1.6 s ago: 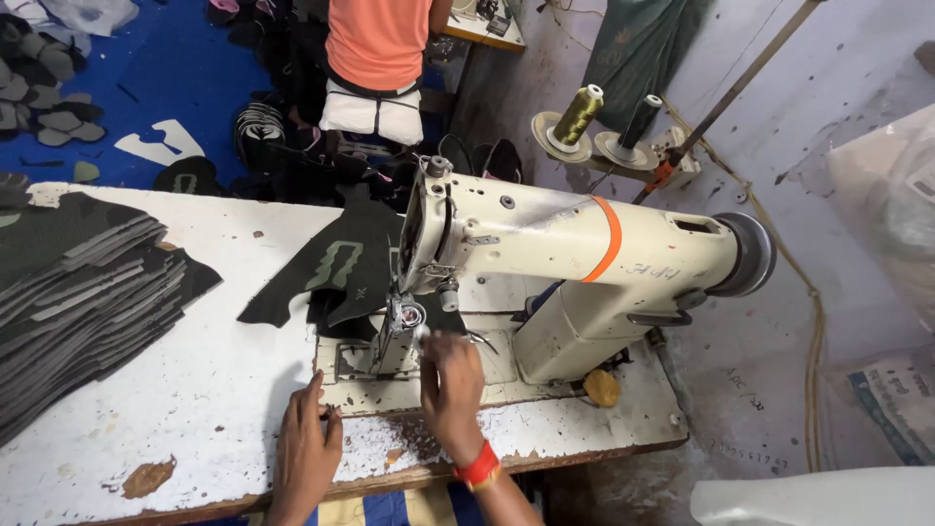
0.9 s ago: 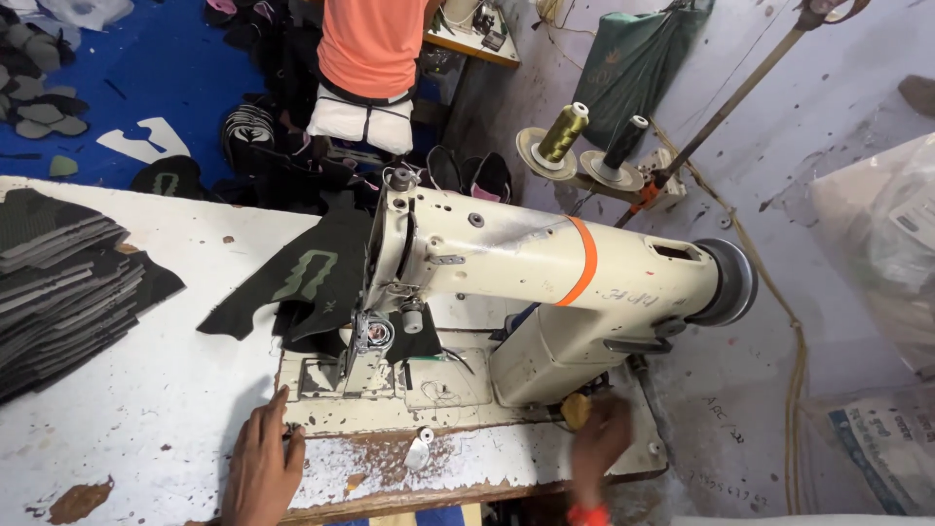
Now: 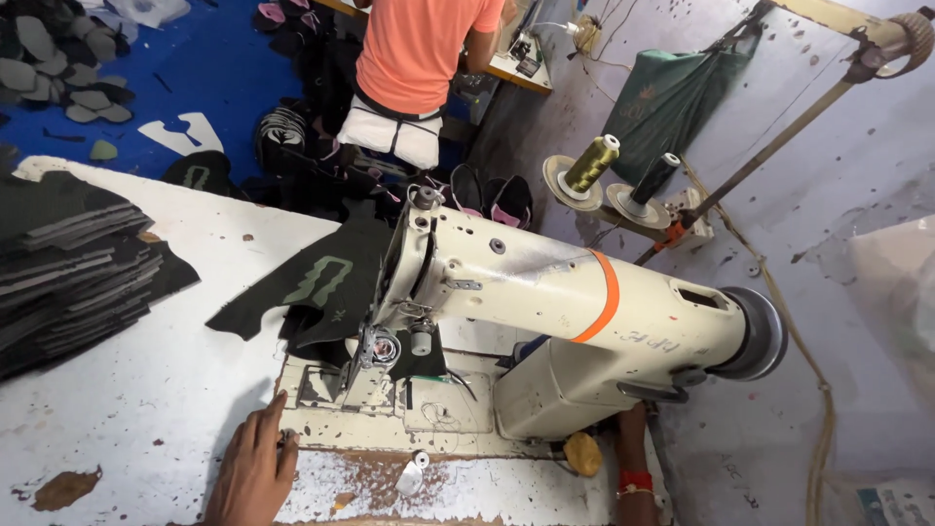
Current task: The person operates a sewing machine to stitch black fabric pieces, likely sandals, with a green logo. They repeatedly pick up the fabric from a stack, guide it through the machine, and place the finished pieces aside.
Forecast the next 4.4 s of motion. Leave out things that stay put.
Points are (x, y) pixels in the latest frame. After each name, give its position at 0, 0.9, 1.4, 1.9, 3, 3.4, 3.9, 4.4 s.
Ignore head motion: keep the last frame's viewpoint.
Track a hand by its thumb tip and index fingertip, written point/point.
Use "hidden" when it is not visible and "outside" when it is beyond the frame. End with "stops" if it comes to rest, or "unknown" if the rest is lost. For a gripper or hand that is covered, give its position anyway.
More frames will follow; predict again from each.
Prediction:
left hand: (292, 439)/(279, 391) (380, 498)/(388, 473) (442, 504)/outside (317, 500)/(299, 518) (306, 464)/(283, 473) stops
right hand: (623, 391)/(619, 383) (557, 470)/(541, 470) (455, 515)/(468, 497) (421, 487)/(411, 454) (625, 403)/(625, 396) (623, 393)/(615, 389) (602, 396)/(611, 390) (602, 400)/(616, 388)

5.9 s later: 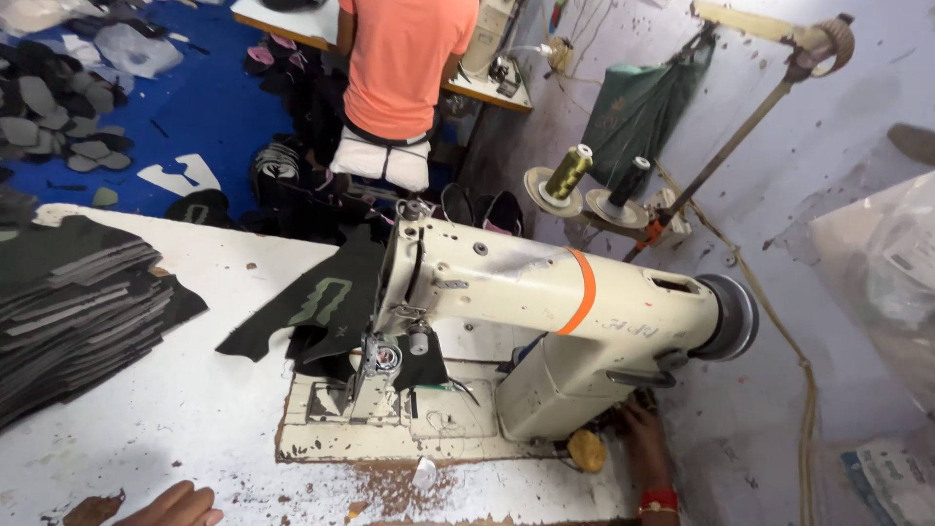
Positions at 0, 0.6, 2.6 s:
left hand: (219, 511)/(210, 511) (234, 482)/(213, 480) (319, 502)/(297, 515)

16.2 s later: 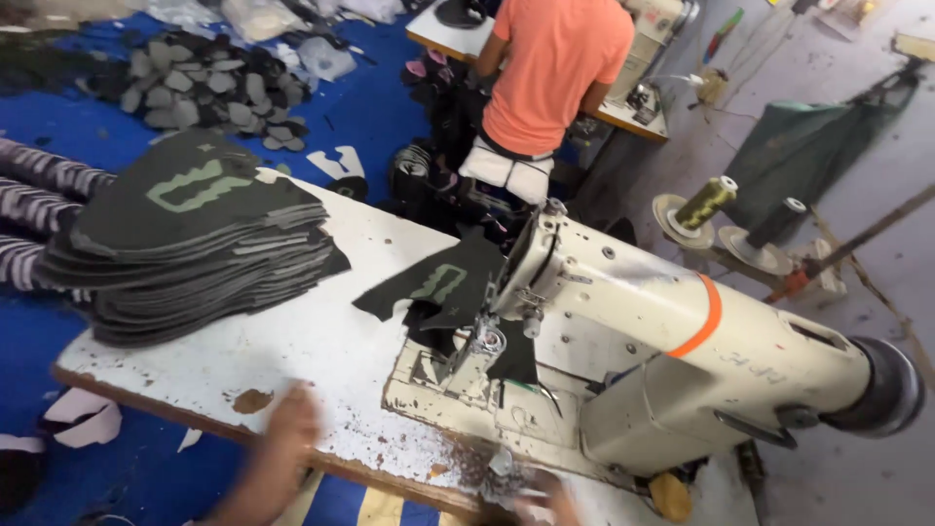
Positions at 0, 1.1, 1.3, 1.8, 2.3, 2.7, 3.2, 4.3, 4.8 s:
silver bobbin cover cap: (501, 463) (501, 463) (501, 463) (501, 463) (501, 463) hidden hidden (516, 416) (523, 344)
small metal bobbin: hidden (504, 357) (505, 323) (494, 328) (502, 328) (498, 335) stops
left hand: (398, 449)/(403, 445) (419, 426)/(445, 429) (444, 462)/(461, 466) (493, 387)/(483, 378) (494, 386)/(478, 384) (500, 390)/(508, 362) (506, 332)/(487, 347) (419, 408)/(413, 382) (417, 409)/(413, 385)
right hand: (487, 502)/(505, 466) (504, 360)/(505, 346) (500, 325)/(510, 308) (536, 359)/(536, 345) (471, 444)/(465, 428) (561, 434)/(546, 427) (525, 399)/(522, 393) (528, 425)/(523, 423) (515, 334)/(514, 325)

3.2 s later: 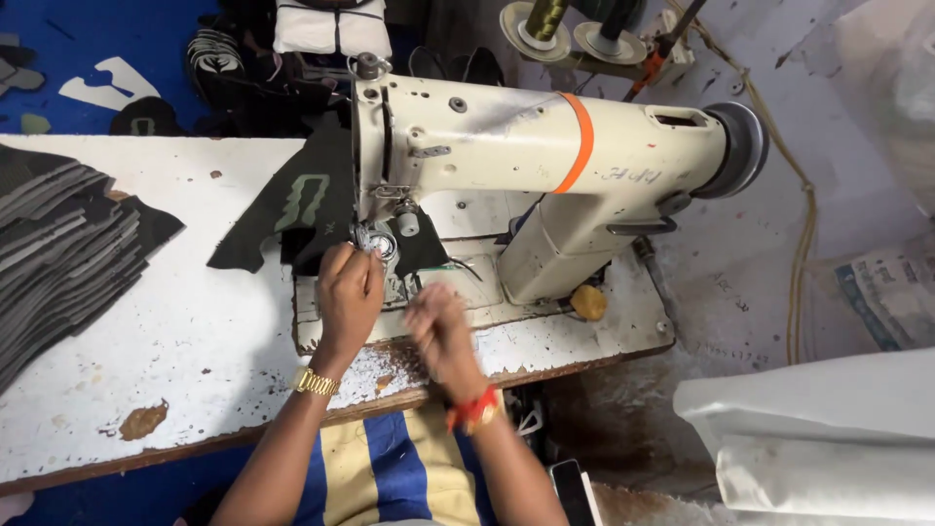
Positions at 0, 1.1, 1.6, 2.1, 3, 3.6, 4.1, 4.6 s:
silver bobbin cover cap: hidden (433, 317) (412, 250) (404, 251) (370, 252) (379, 244) stops
black fabric piece with green logo: (17, 164) (17, 164) (17, 164) (17, 164) (17, 164) outside outside (300, 372)
left hand: (378, 253)/(363, 278) (321, 364)/(304, 340) (320, 364)/(305, 343) (320, 363)/(307, 340) (285, 346)/(276, 321) outside outside (296, 408)/(254, 364)
right hand: (425, 311)/(420, 306) (440, 330)/(435, 329) (392, 250)/(389, 240) (391, 251)/(388, 241) (370, 282)/(379, 245) (419, 379)/(415, 359) (310, 402)/(298, 384) (321, 351)/(314, 345)

